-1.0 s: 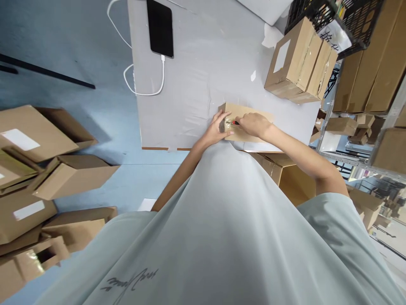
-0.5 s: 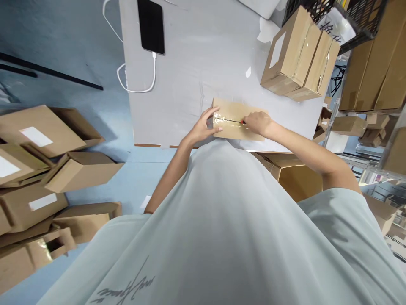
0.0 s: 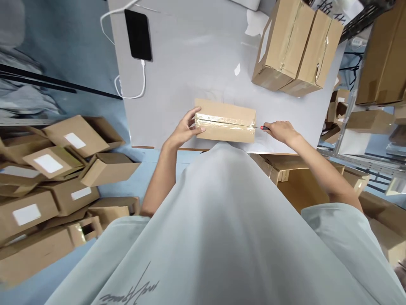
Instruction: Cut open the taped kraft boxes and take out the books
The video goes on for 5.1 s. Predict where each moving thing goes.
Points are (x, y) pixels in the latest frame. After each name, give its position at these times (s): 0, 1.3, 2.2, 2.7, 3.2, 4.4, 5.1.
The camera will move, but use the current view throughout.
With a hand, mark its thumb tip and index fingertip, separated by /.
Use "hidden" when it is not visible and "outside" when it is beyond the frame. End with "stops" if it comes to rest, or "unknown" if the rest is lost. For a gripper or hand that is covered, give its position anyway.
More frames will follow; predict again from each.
small taped kraft box: (225, 121) (244, 123) (240, 123) (240, 122) (242, 123) (238, 120) (239, 119)
red and black utility knife: (265, 128) (272, 119) (238, 130) (225, 133) (219, 133) (266, 126) (256, 150)
left hand: (206, 130)/(201, 108) (225, 124)/(221, 113) (218, 115)/(221, 105) (220, 114)/(219, 106) (218, 109)/(221, 104) (259, 131)/(263, 121) (256, 129)/(260, 118)
right hand: (263, 129)/(265, 129) (260, 122)/(266, 126) (234, 132)/(237, 130) (225, 140)/(227, 125) (226, 147)/(226, 134) (267, 133)/(269, 121) (261, 152)/(256, 153)

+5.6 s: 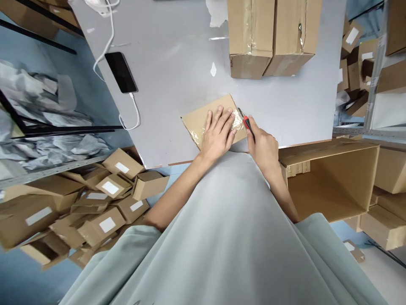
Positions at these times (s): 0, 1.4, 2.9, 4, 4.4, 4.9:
small taped kraft box: (214, 125) (211, 124) (216, 126) (196, 132) (201, 129) (199, 133)
red and black utility knife: (247, 124) (243, 122) (249, 132) (238, 123) (237, 124) (184, 137)
left hand: (238, 131)/(238, 114) (239, 130)/(241, 113) (238, 130)/(245, 116) (179, 151)/(176, 134) (179, 141)/(179, 130) (183, 147)/(178, 127)
right hand: (249, 133)/(251, 116) (240, 131)/(249, 112) (250, 143)/(254, 130) (236, 123)/(235, 129) (237, 129)/(240, 125) (181, 142)/(190, 136)

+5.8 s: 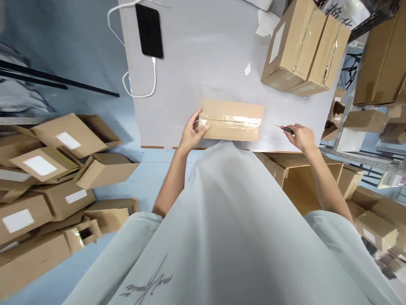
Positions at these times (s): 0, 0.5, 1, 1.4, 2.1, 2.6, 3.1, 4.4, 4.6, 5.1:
small taped kraft box: (231, 120) (226, 121) (251, 125) (252, 125) (253, 124) (251, 126) (250, 122) stops
red and black utility knife: (286, 129) (263, 132) (279, 125) (270, 130) (231, 129) (256, 141) (280, 137) (278, 142) (278, 135) (278, 133)
left hand: (209, 127)/(202, 109) (197, 123)/(185, 107) (228, 117)/(229, 109) (232, 113)/(232, 105) (234, 115)/(234, 108) (232, 114)/(234, 104) (271, 135)/(273, 130) (267, 135)/(270, 131) stops
right hand: (285, 133)/(286, 131) (255, 125)/(257, 132) (272, 127)/(272, 132) (267, 135)/(269, 124) (231, 141)/(238, 129) (254, 149)/(259, 134) (278, 143)/(279, 132) (278, 148)/(279, 138) (276, 141)/(279, 130) (275, 139)/(280, 129)

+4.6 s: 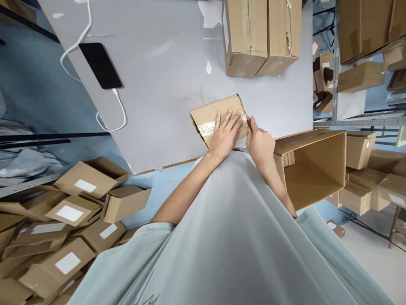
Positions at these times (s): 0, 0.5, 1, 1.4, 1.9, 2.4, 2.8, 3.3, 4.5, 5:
small taped kraft box: (219, 121) (218, 121) (227, 126) (225, 125) (209, 129) (188, 130) (222, 120) (221, 119) (217, 120) (228, 118)
red and black utility knife: (249, 124) (249, 122) (255, 132) (256, 143) (264, 122) stops
taped kraft box with white label: (246, 36) (246, 36) (246, 36) (246, 36) (246, 36) (246, 36) (246, 36) (246, 36) (273, 29) (275, 21)
taped kraft box with torn seam: (282, 35) (282, 35) (282, 35) (282, 35) (282, 35) (282, 35) (282, 35) (282, 35) hidden (313, 17)
left hand: (241, 127)/(245, 123) (241, 128)/(246, 120) (243, 132)/(247, 130) (242, 129)/(246, 128) (202, 138)/(200, 125) (165, 139)/(148, 129) (196, 125)/(193, 127) (197, 133)/(192, 125) (266, 57)/(258, 44) (211, 103)/(206, 97)
right hand: (251, 130)/(253, 118) (249, 129)/(253, 116) (258, 139)/(259, 134) (260, 148)/(259, 144) (266, 121)/(264, 122) (217, 128)/(215, 118) (243, 120)/(247, 111) (241, 116)/(245, 104) unknown

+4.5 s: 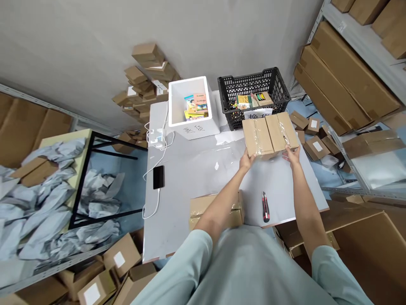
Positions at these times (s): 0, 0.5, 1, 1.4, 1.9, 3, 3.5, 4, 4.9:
small taped kraft box: (216, 212) (225, 209) (220, 211) (222, 209) (221, 217) (226, 215) (222, 218) (220, 223) (194, 243)
yellow book: hidden hidden hidden hidden hidden (227, 218) (227, 218) (227, 220) (210, 231)
white translucent wrapping sheet: (212, 223) (212, 223) (212, 223) (212, 223) (212, 223) hidden (225, 216) (219, 216) (222, 246)
left hand: (255, 155)/(250, 148) (206, 205)/(205, 199) (207, 239)/(205, 234) (218, 241)/(220, 236) (214, 242)/(216, 229) unknown

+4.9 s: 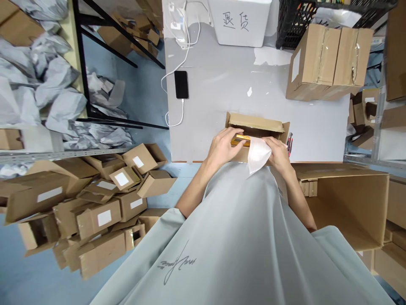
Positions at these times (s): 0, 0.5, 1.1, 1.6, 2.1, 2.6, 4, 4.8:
yellow book: (249, 141) (244, 145) (227, 149) (274, 121) (288, 123) (285, 123) (290, 126) (288, 127)
white translucent wrapping sheet: (258, 155) (265, 145) (250, 132) hidden hidden hidden hidden hidden
left hand: (241, 139)/(243, 132) (223, 150)/(228, 141) (192, 150)/(171, 136) (235, 133)/(227, 119) (249, 138)/(246, 140) (245, 144)/(245, 142) (244, 137)/(245, 134) (247, 132)/(246, 129)
right hand: (265, 148)/(256, 140) (273, 140)/(263, 140) (259, 145)/(260, 139) (279, 143)/(277, 134) (291, 144)/(289, 140) (290, 143)/(288, 138) (291, 147)/(290, 142) (290, 146)/(288, 141)

